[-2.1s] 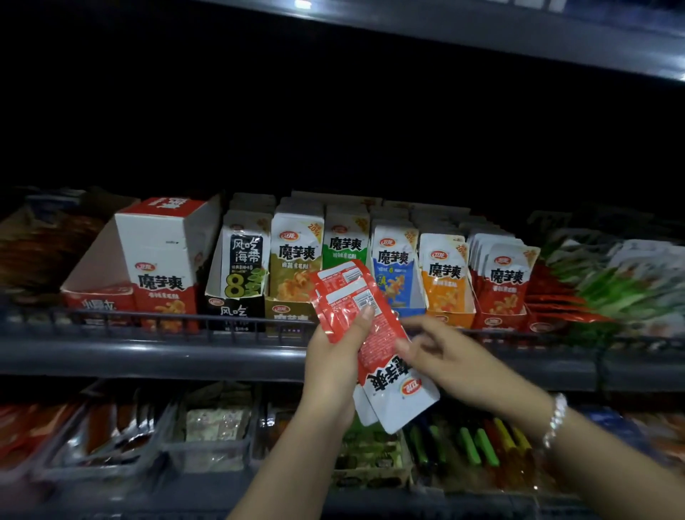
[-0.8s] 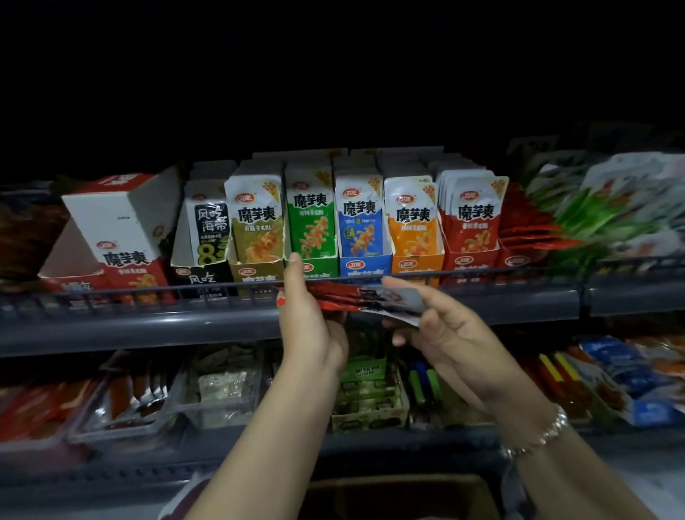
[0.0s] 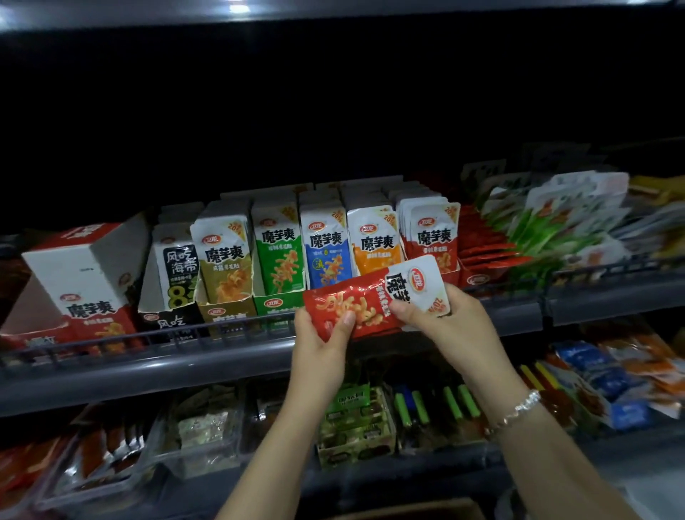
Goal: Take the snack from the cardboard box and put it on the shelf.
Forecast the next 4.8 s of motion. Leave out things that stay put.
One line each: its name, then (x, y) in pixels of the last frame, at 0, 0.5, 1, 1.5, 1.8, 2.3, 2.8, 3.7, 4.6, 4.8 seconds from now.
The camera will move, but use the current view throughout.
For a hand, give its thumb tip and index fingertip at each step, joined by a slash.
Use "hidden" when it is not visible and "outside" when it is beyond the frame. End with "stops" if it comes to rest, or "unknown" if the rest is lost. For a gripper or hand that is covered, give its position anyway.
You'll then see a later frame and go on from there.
stack of red snack packets: (375, 300) (433, 262) (448, 229) (441, 215) (437, 219) (438, 237) (435, 239) (438, 249) stops
left hand: (352, 309)/(331, 298) (413, 283)/(397, 273) (438, 261)/(413, 230) (433, 245)/(426, 240) (429, 247)/(413, 242) (429, 250)/(409, 228) (433, 254)/(407, 206) (397, 367)/(390, 327) outside outside
right hand: (391, 298)/(401, 289) (445, 255)/(455, 238) (444, 212)/(451, 184) (437, 205)/(460, 178) (437, 210)/(455, 178) (443, 234)/(458, 194) (438, 228)/(436, 188) (429, 355)/(426, 322) outside outside

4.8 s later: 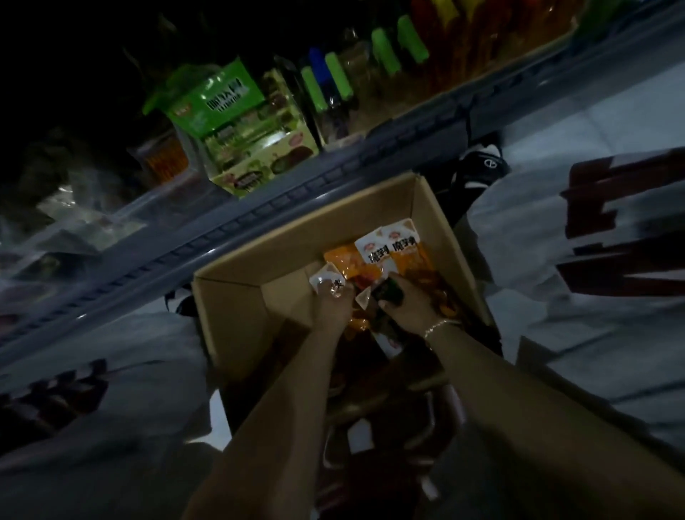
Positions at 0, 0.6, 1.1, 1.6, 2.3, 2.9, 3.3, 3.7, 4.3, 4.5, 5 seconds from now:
stack of orange snack packets: (369, 268) (373, 263) (371, 259) (358, 271) (276, 276) (26, 244) outside outside outside (2, 52) (71, 95)
left hand: (348, 286)/(332, 281) (348, 278)/(334, 272) (356, 260)/(345, 263) (369, 257)/(362, 265) (271, 259)/(267, 258) outside outside outside outside outside outside
right hand: (381, 299)/(382, 274) (384, 290)/(409, 257) (379, 278)/(390, 260) (377, 271)/(375, 257) (304, 263)/(316, 244) (105, 179)/(128, 156) (40, 185)/outside (33, 115)/outside (70, 54)/(35, 4) (59, 22)/outside (80, 70)/(46, 24)

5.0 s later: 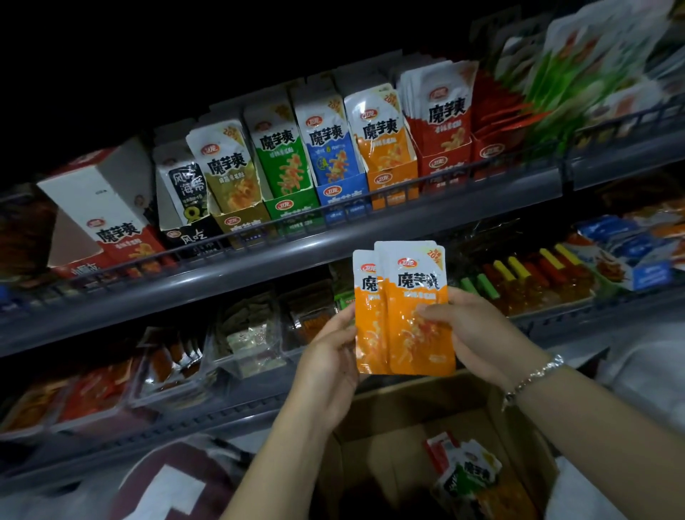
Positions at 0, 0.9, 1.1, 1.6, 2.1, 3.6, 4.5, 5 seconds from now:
stack of orange snack packets: (407, 309) (377, 234) (372, 196) (362, 123) (382, 134) (381, 144) hidden hidden
left hand: (355, 323)/(374, 300) (368, 233)/(366, 224) (365, 194)/(359, 182) (362, 103)/(346, 94) (387, 121)/(371, 108) (391, 154)/(347, 121) (409, 390)/(403, 378) (451, 474)/(446, 470)
right hand: (413, 303)/(409, 291) (386, 218)/(382, 195) (382, 171)/(374, 142) (413, 140)/(408, 126) (403, 166)/(402, 146) (399, 182)/(400, 143) (447, 414)/(446, 390) (485, 501)/(482, 462)

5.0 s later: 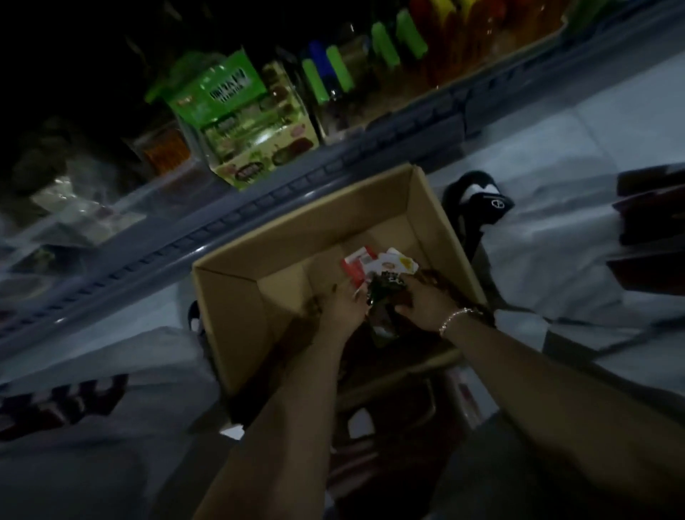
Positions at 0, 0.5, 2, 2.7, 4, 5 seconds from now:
single orange snack packet: (403, 311) (411, 296) (256, 232) hidden hidden hidden
green snack packet: (390, 274) (385, 282) (232, 121) outside outside hidden
black and white seaweed packet: hidden (376, 311) (124, 160) hidden hidden hidden
left hand: (364, 290)/(361, 284) (384, 304)/(369, 295) (186, 170)/(193, 152) unknown
right hand: (397, 306)/(397, 269) (407, 308)/(404, 294) (264, 203)/(265, 174) unknown

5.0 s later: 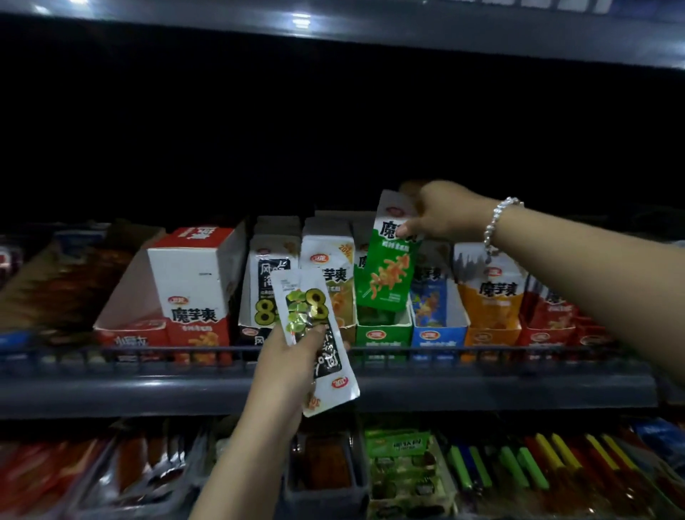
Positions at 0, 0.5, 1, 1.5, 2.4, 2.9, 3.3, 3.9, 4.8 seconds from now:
green snack packet: (390, 252) (376, 282) (380, 288) stops
black and white seaweed packet: (315, 338) (319, 333) (339, 338) (364, 351) (289, 237) (276, 274) (277, 281) stops
left hand: (320, 326)/(325, 315) (324, 325)/(321, 314) (348, 334)/(337, 326) (347, 317)/(346, 310) (273, 301)/(252, 293) (291, 354)/(281, 294) (287, 358)/(280, 296) (310, 400)/(308, 337) outside
right hand: (391, 230)/(414, 220) (374, 256)/(382, 238) (359, 244)/(357, 240) (343, 301)/(334, 277) (297, 209)/(305, 191) (265, 246)/(276, 217) (271, 262)/(275, 231) (327, 299)/(326, 274) outside

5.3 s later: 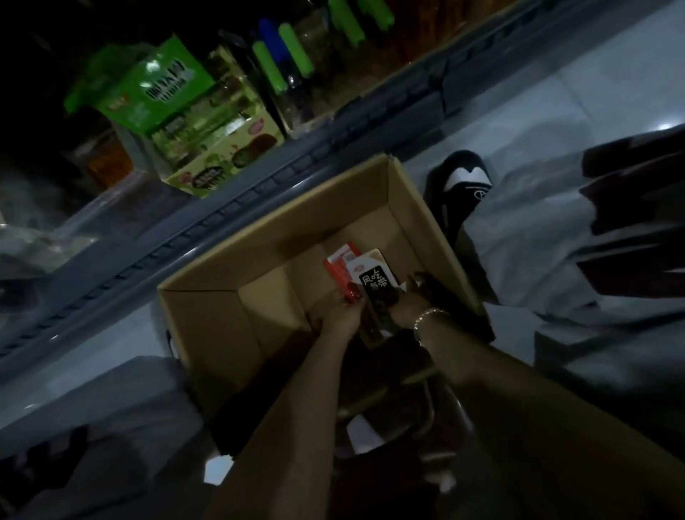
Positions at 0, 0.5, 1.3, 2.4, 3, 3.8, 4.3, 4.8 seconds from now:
black and white seaweed packet: (377, 285) (373, 276) (325, 260) outside (184, 2) (192, 51) outside outside
red snack packet: (344, 270) (344, 270) (282, 256) outside outside (26, 151) (32, 132) (54, 202)
gold snack packet: (374, 330) (371, 329) (304, 332) outside outside hidden outside outside
left hand: (362, 297)/(360, 289) (370, 299)/(366, 290) (311, 300)/(304, 284) outside outside unknown
right hand: (387, 305)/(405, 285) (386, 291)/(397, 271) (319, 294)/(342, 258) unknown

